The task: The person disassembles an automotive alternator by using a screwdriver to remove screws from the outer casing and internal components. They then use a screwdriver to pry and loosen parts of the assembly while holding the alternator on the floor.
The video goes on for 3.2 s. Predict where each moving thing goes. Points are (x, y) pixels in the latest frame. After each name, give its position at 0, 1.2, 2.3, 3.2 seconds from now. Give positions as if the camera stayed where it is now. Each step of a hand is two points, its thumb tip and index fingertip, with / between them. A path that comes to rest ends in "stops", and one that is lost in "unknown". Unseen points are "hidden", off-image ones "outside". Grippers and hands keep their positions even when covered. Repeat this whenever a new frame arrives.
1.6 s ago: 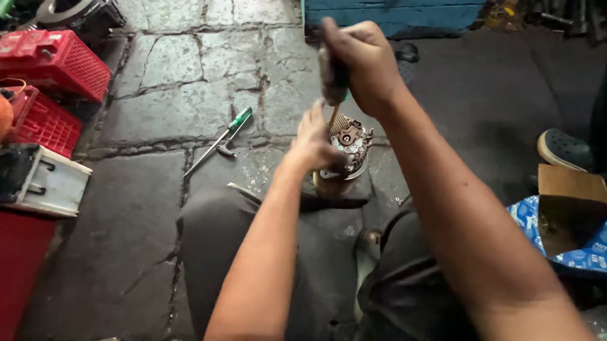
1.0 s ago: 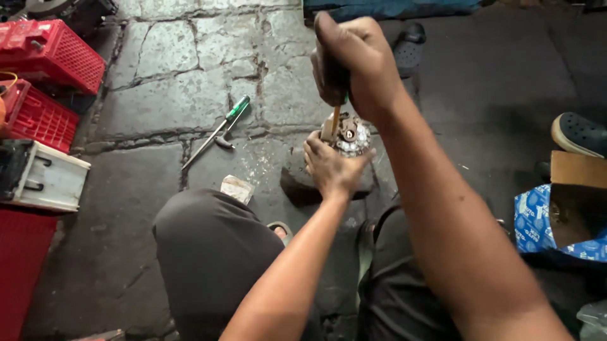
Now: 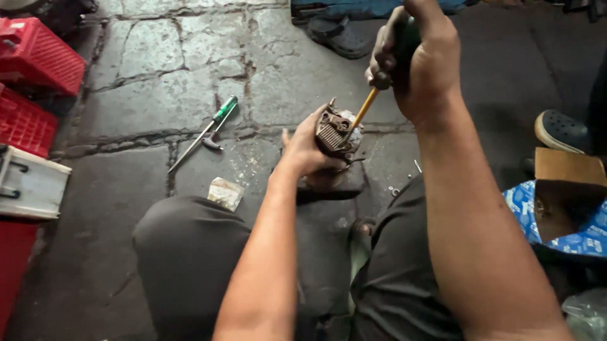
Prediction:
yellow-shaft screwdriver with green handle: (376, 90) (367, 80) (355, 78) (385, 89)
left hand: (346, 169)/(329, 104) (349, 148)/(309, 111) (353, 146)/(313, 119) (362, 154)/(323, 118)
right hand: outside/(396, 43) outside/(407, 42) outside/(384, 4) outside/(431, 38)

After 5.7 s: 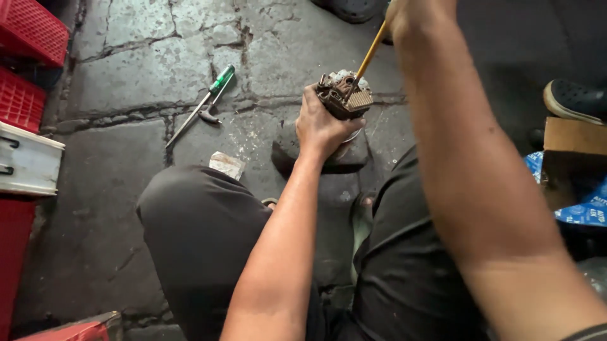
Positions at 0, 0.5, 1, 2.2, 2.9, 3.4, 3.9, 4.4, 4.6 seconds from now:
yellow-shaft screwdriver with green handle: hidden hidden (365, 32) (369, 47) (372, 36) (366, 42) (370, 32) (382, 28) (371, 27)

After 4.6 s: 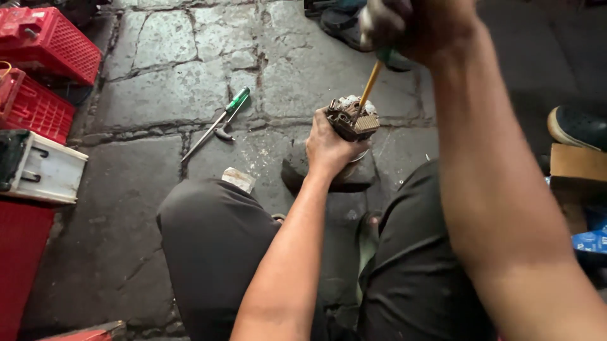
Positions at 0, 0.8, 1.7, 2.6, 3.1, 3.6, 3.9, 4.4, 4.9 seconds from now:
yellow-shaft screwdriver with green handle: (377, 70) (374, 78) (418, 68) (403, 71) (394, 74) (408, 67) (415, 66) (412, 67) hidden
right hand: outside/(426, 19) outside/(407, 0) outside/(471, 15) outside/(456, 22) outside/(440, 18) outside/(459, 6) outside/(482, 17) outside/(469, 16) unknown

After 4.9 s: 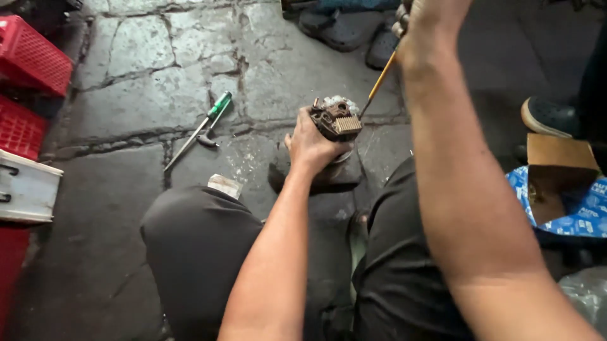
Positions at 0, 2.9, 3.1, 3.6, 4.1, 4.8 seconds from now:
metal alternator: (336, 121) (319, 114) (323, 123) (327, 125) (333, 125) (328, 125)
yellow-shaft screwdriver with green handle: hidden hidden (403, 74) (366, 84) (417, 75) (449, 83)
left hand: (352, 144)/(314, 110) (333, 137)/(297, 103) (336, 147)/(302, 110) (338, 149)/(304, 107) (343, 150)/(306, 109) (343, 142)/(316, 112)

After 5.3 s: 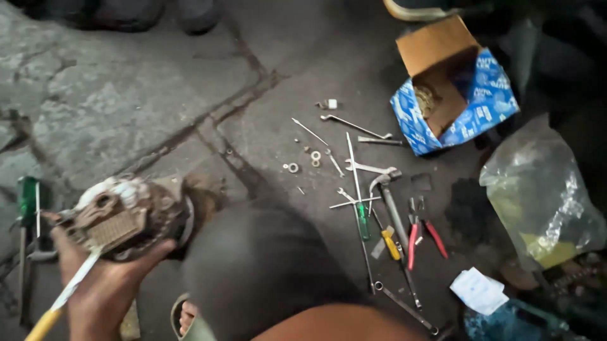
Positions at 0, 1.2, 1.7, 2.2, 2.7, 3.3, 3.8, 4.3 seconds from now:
metal alternator: (123, 220) (79, 232) (122, 215) (112, 219) (125, 199) (127, 200) (137, 232) (149, 235)
yellow-shaft screwdriver with green handle: (49, 317) (55, 254) outside hidden hidden (366, 254) (305, 234) (279, 224)
left hand: (173, 247)/(111, 206) (145, 252)/(118, 215) (168, 241)/(87, 202) (136, 232)/(88, 200) (157, 223)/(99, 178) (173, 234)/(155, 200) (176, 257)/(115, 218) (181, 257)/(84, 220)
right hand: (290, 218)/(307, 236) (315, 222)/(323, 237) (238, 226)/(254, 238) (180, 253)/(209, 258) outside (340, 206)/(348, 198) (294, 204)/(308, 194) (307, 206)/(319, 201)

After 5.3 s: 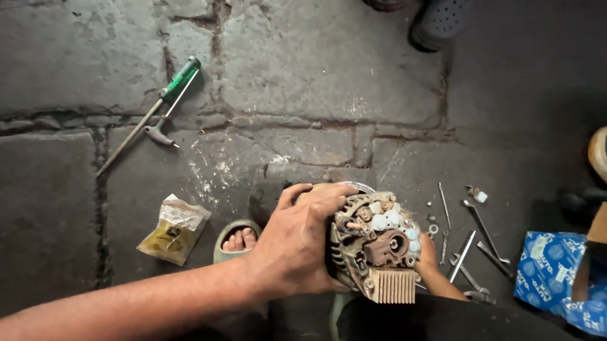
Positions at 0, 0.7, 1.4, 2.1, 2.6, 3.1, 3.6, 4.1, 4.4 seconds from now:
metal alternator: (375, 242) (369, 241) (368, 226) (369, 245) (371, 245) (366, 245) (367, 244) (365, 226) (310, 242)
left hand: (362, 283)/(344, 197) (358, 280)/(341, 193) (340, 239)/(337, 191) (354, 283)/(342, 200) (356, 289)/(341, 202) (350, 280)/(335, 200) (352, 275)/(337, 197) (321, 240)/(330, 192) (277, 216)/(288, 203)
right hand: (412, 229)/(404, 229) (397, 243)/(401, 242) (406, 244)/(405, 237) (464, 287)/(455, 262) (425, 297)/(412, 276) (444, 287)/(432, 256) (452, 261)/(449, 255) (410, 227)/(414, 229) (416, 230)/(422, 233)

